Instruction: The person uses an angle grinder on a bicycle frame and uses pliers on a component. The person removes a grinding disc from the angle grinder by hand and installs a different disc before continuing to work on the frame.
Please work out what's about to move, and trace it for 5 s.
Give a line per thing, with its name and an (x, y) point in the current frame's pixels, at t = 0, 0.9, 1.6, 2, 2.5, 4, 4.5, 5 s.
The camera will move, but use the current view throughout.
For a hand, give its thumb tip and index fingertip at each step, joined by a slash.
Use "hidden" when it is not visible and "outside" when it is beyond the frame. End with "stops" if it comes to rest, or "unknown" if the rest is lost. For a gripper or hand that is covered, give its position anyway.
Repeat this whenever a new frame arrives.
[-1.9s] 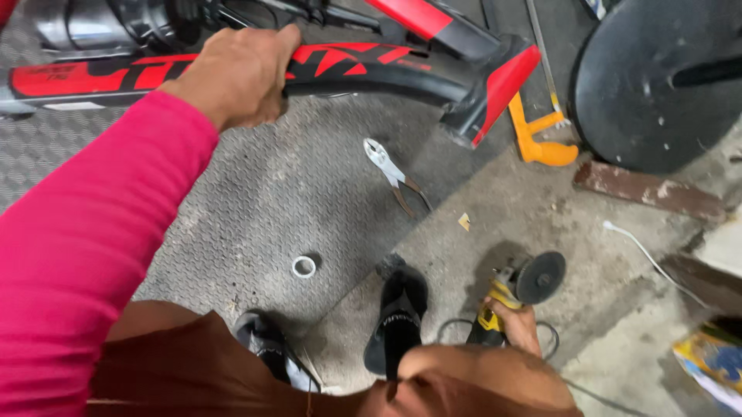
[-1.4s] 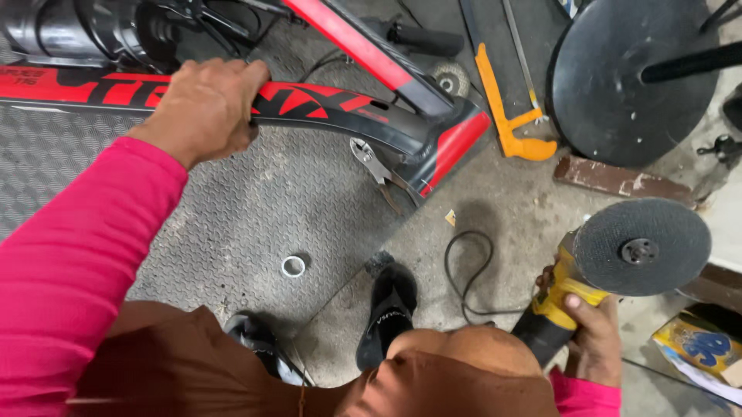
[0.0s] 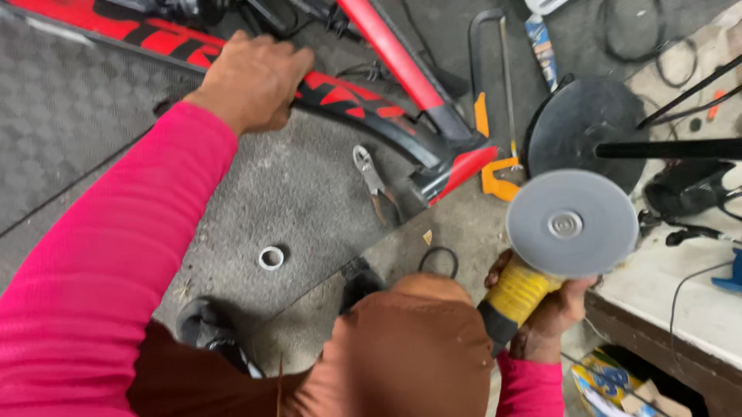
yellow and black angle grinder: (539, 272) (542, 266) (536, 263) (536, 260) (534, 259) (534, 256) (532, 254) (531, 249)
right hand: (594, 275)/(527, 232) (523, 284)/(524, 221) (514, 275)/(518, 208) (512, 273)/(517, 206) (511, 273)/(515, 205) (508, 270)/(514, 202) (505, 266)/(509, 202) (505, 263)/(508, 198)

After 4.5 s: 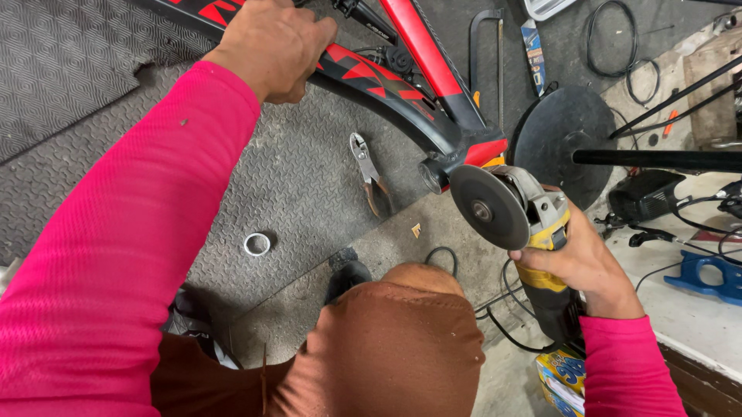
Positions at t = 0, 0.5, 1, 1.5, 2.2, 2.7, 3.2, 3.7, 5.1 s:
yellow and black angle grinder: (540, 246) (540, 241) (541, 236) (543, 229) (541, 213) (539, 207) (536, 201) (539, 207) (543, 233)
right hand: (515, 257)/(519, 196) (515, 253)/(519, 192) (516, 248)/(520, 186) (517, 242)/(521, 185) (519, 227)/(517, 174) (516, 221)/(514, 168) (511, 216)/(510, 165) (515, 224)/(514, 171) (521, 249)/(523, 194)

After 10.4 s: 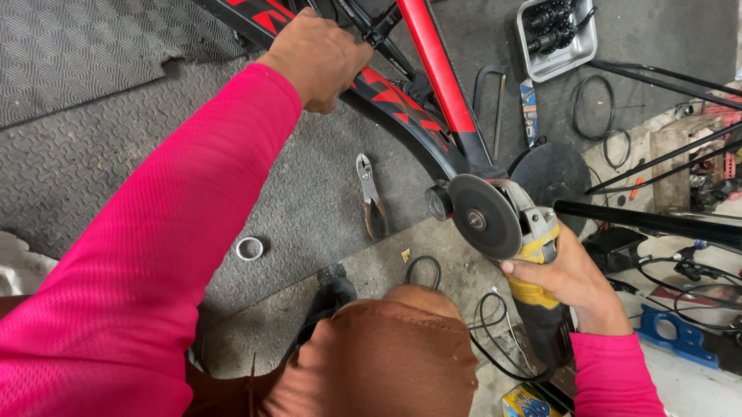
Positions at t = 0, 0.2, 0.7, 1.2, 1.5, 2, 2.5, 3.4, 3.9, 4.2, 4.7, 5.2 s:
yellow and black angle grinder: (530, 257) (530, 257) (530, 254) (529, 251) (528, 249) (527, 246) (527, 242) (524, 245) (523, 251) (523, 259) (524, 276) (524, 339)
right hand: (507, 269)/(509, 224) (507, 268)/(510, 224) (506, 265)/(510, 224) (505, 262)/(508, 221) (504, 260)/(506, 216) (503, 259)/(505, 214) (503, 255)/(506, 211) (500, 255)/(505, 215) (501, 263)/(504, 224) (501, 270)/(506, 232) (504, 285)/(510, 243) (510, 344)/(510, 307)

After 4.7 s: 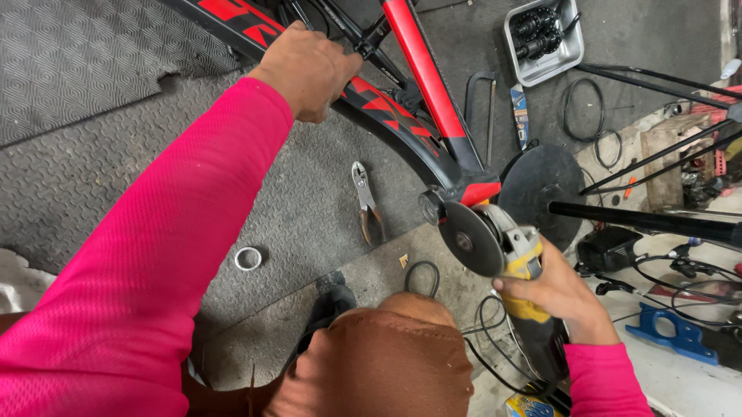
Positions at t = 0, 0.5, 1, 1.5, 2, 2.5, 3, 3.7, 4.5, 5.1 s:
yellow and black angle grinder: (518, 276) (522, 339) (470, 333) (472, 307) (493, 306) (523, 302) (521, 270) (526, 314) (433, 308) (435, 310)
right hand: (499, 286)/(504, 244) (509, 344)/(508, 307) (494, 326)/(461, 315) (491, 306)/(460, 283) (506, 308)/(482, 280) (533, 305)/(512, 277) (515, 271)/(511, 219) (573, 318)/(514, 288) (441, 305)/(421, 299) (436, 303)/(431, 292)

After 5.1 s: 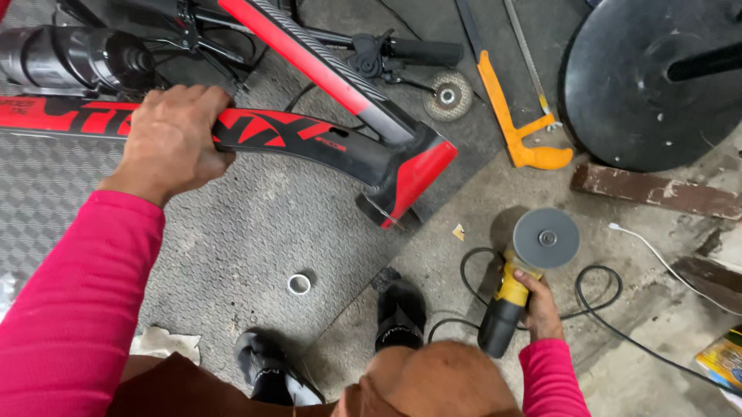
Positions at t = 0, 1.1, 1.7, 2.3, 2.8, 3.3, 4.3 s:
yellow and black angle grinder: (521, 279) outside (445, 278) (459, 214) (464, 215) (470, 212) (445, 213)
left hand: (230, 154)/(220, 111) outside/(417, 378) outside outside/(540, 313) (649, 387)/(557, 296) (651, 392)/(557, 310) (561, 370)/(527, 323)
right hand: (517, 272)/(512, 257) outside/(704, 201) (506, 170)/(452, 236) (432, 245)/(458, 183) (427, 249)/(444, 179) (433, 247)/(452, 184) (424, 240)/(445, 193)

